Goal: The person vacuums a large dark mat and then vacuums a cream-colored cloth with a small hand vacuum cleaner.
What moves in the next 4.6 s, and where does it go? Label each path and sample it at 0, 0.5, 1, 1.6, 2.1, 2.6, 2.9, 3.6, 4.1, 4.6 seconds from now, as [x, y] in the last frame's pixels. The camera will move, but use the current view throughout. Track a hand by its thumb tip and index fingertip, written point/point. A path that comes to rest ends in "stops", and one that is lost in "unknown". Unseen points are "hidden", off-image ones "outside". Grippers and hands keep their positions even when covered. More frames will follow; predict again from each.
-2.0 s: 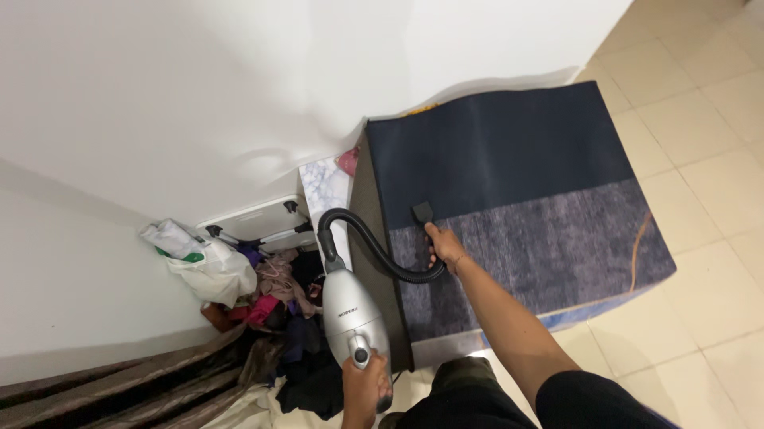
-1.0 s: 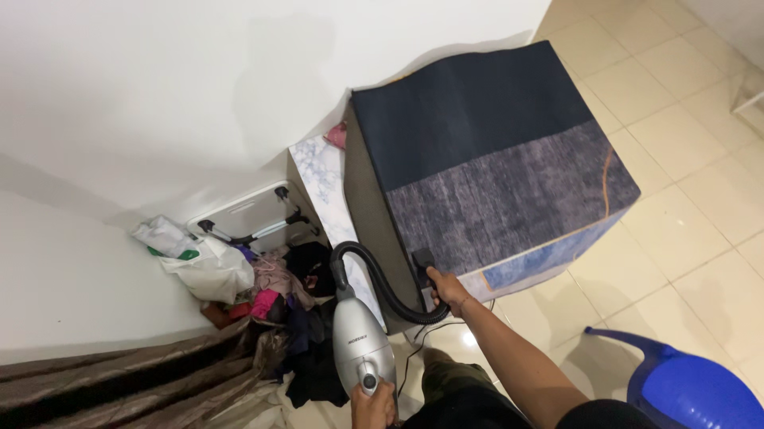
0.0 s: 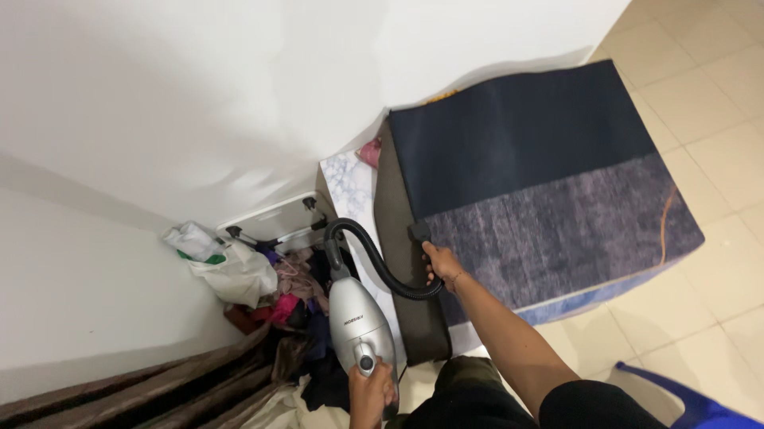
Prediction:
silver hand vacuum cleaner with black hose: [355, 323] [318, 408] [322, 391] [331, 306] [317, 363] [311, 421] [318, 406] [329, 310] [325, 344] [316, 426]
left hand: [386, 364]/[387, 374] outside outside [358, 344]/[357, 358] [343, 409]/[341, 419] outside outside [351, 350]/[346, 365] [348, 389]/[345, 399] outside
right hand: [425, 243]/[423, 259] [412, 340]/[407, 356] [415, 324]/[412, 340] [407, 233]/[405, 250] [400, 280]/[398, 294] [402, 350]/[400, 367] [404, 337]/[402, 351] [402, 245]/[399, 260] [407, 268]/[406, 283] [409, 352]/[407, 366]

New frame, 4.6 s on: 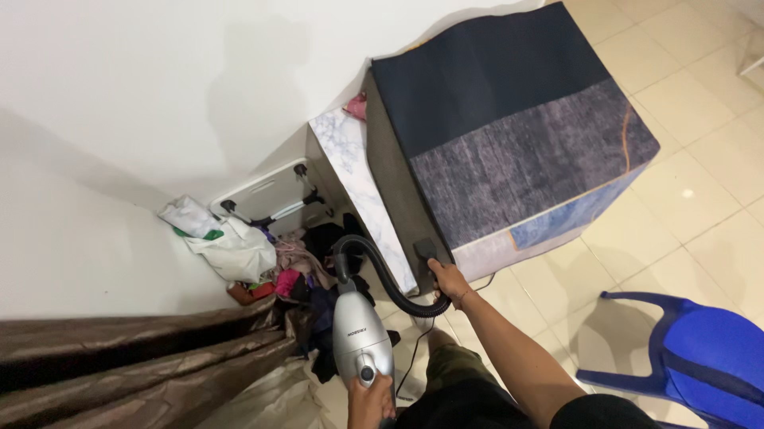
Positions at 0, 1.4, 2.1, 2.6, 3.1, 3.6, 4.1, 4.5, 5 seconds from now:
silver hand vacuum cleaner with black hose: [357, 334] [399, 221] [418, 288] [437, 321] [437, 259] [424, 204] [452, 250] [467, 275] [468, 234]
left hand: [388, 375]/[384, 386] [442, 237]/[442, 245] [458, 318]/[461, 327] [476, 358]/[475, 371] [474, 289]/[473, 298] [463, 225]/[466, 233] [493, 274]/[494, 282] [508, 307]/[507, 315] [513, 256]/[514, 268]
right hand: [431, 261]/[430, 276] [436, 165]/[436, 182] [468, 217]/[469, 234] [494, 253]/[496, 269] [494, 194]/[492, 212] [465, 135]/[465, 153] [494, 181]/[494, 199] [520, 206]/[520, 224] [510, 169]/[510, 187]

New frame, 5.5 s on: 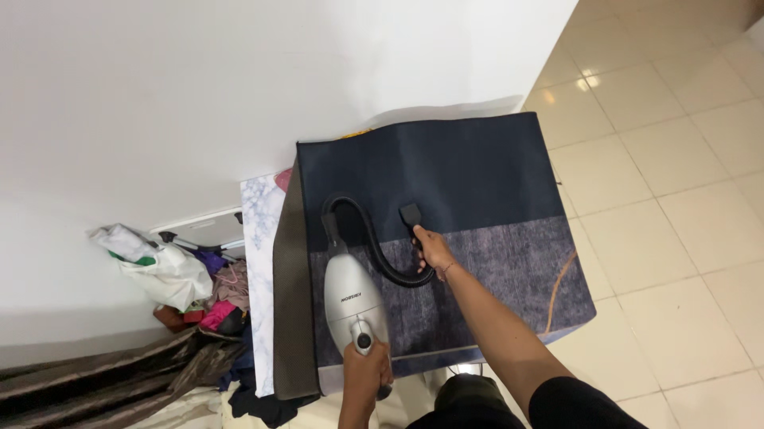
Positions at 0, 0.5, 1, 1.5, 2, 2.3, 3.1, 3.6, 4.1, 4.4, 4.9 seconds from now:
silver hand vacuum cleaner with black hose: [351, 299] [362, 336] [400, 391] [397, 351] [403, 288] [411, 315] [437, 391] [440, 321] [445, 288] [464, 310] [464, 359]
left hand: [385, 341]/[382, 355] [391, 379]/[391, 396] outside [432, 397]/[431, 414] [444, 326]/[446, 340] [449, 355]/[452, 370] outside [488, 370]/[485, 379] [493, 330]/[491, 338] [504, 355]/[503, 369] [503, 411]/outside
right hand: [416, 226]/[413, 244] [431, 262]/[430, 281] [471, 324]/[468, 344] [462, 277]/[461, 296] [453, 216]/[453, 235] [465, 241]/[466, 260] [506, 322]/[505, 341] [496, 254]/[495, 274] [501, 208]/[510, 199] [528, 251]/[532, 237] [540, 320]/[550, 300]

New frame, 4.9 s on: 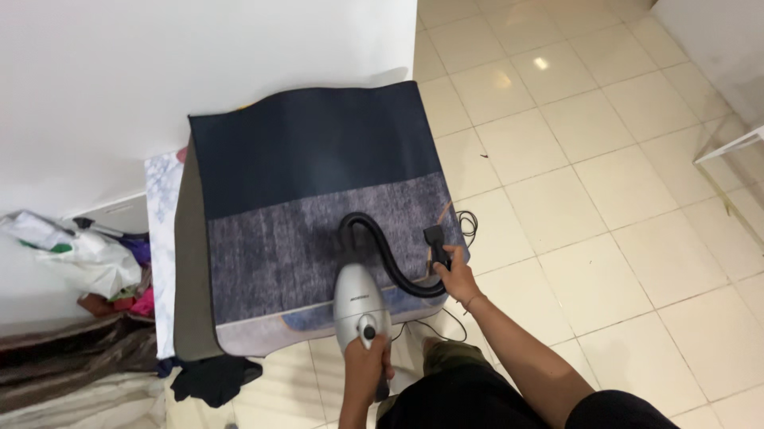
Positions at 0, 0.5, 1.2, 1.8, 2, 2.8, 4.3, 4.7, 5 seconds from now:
silver hand vacuum cleaner with black hose: [359, 300] [363, 316] [359, 262] [324, 278] [311, 305] outside outside [101, 388] [117, 319]
left hand: [382, 336]/[385, 353] [391, 349]/[390, 362] [388, 283]/[395, 304] [355, 296]/[364, 312] [342, 321]/[354, 333] outside outside [116, 408]/[126, 417] [136, 340]/[146, 350]
right hand: [437, 265]/[447, 249] [450, 263]/[453, 247] [429, 175]/[423, 158] [361, 166]/[342, 159] [336, 198]/[318, 195] [257, 301]/[242, 279] [53, 299]/[71, 305] [168, 262]/[176, 252] [181, 278]/[190, 265]

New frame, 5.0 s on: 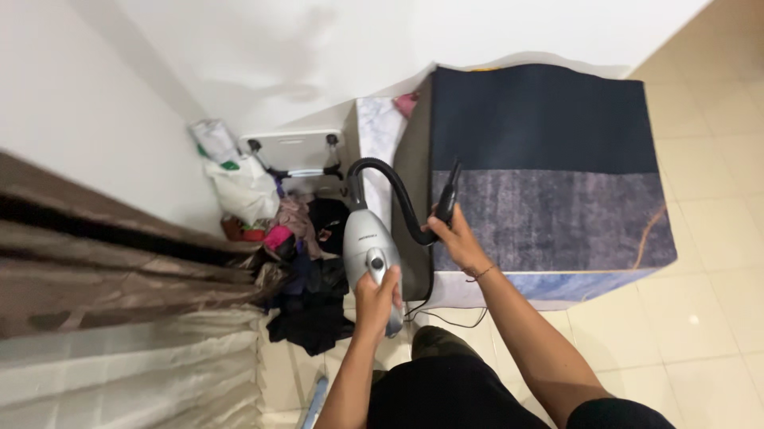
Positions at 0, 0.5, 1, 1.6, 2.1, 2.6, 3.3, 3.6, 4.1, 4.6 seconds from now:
silver hand vacuum cleaner with black hose: [368, 244] [425, 203] [418, 190] [393, 192] [384, 184] [389, 187] [419, 193] [414, 196] stops
large navy and grey patterned mat: [540, 191] [540, 191] [540, 191] [540, 191] [541, 196] [551, 206] [579, 200] [576, 198] [579, 206] [597, 220]
left hand: [396, 268]/[396, 280] [447, 215]/[448, 219] [455, 224]/[451, 215] [411, 236]/[411, 226] [388, 232]/[390, 221] [395, 233]/[399, 225] [435, 214]/[425, 221] [431, 227]/[403, 222] [435, 227]/[402, 199] [468, 241]/[447, 207]
right hand: [431, 220]/[435, 210] [470, 231]/[450, 220] [480, 193]/[475, 172] [413, 249]/[439, 217] [418, 238]/[444, 216] [476, 243]/[474, 246] [482, 233]/[486, 239] [485, 237]/[489, 244] [508, 241]/[512, 247] [561, 261]/[574, 251]

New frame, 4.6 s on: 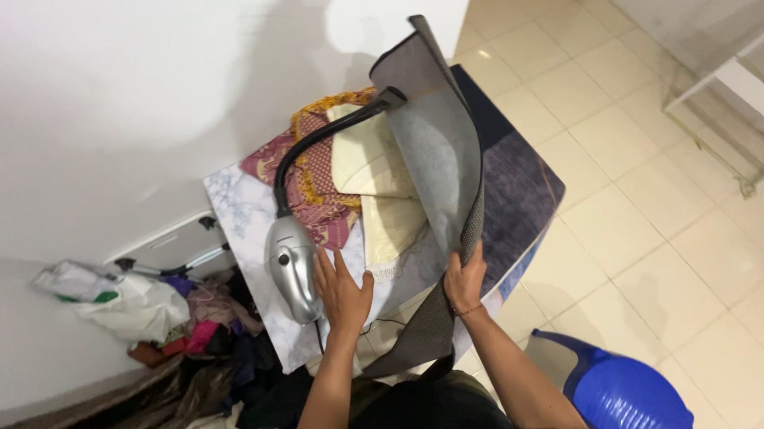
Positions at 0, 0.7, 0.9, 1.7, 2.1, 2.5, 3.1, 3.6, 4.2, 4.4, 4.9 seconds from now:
large navy and grey patterned mat: [475, 197] [503, 231] [505, 229] [618, 253] [646, 288] [618, 280] [613, 249] [615, 219] [643, 190] [648, 192] [620, 214]
left hand: [368, 274]/[334, 250] [491, 287]/[479, 217] [509, 274]/[511, 233] [617, 259]/[630, 248] [656, 307]/[652, 221] [595, 257]/[597, 242] [593, 280]/[577, 255] [608, 219]/[603, 215] [655, 198]/[636, 184] [656, 203]/[635, 188] [609, 228]/[604, 235]
right hand: [458, 254]/[466, 238] [504, 283]/[521, 277] [506, 286]/[517, 276] [623, 257]/[667, 230] [651, 269]/[695, 272] [651, 285]/[691, 268] [631, 240]/[657, 240] [634, 211]/[663, 210] [681, 175]/[705, 165] [683, 177]/[703, 168] [637, 223]/[651, 201]

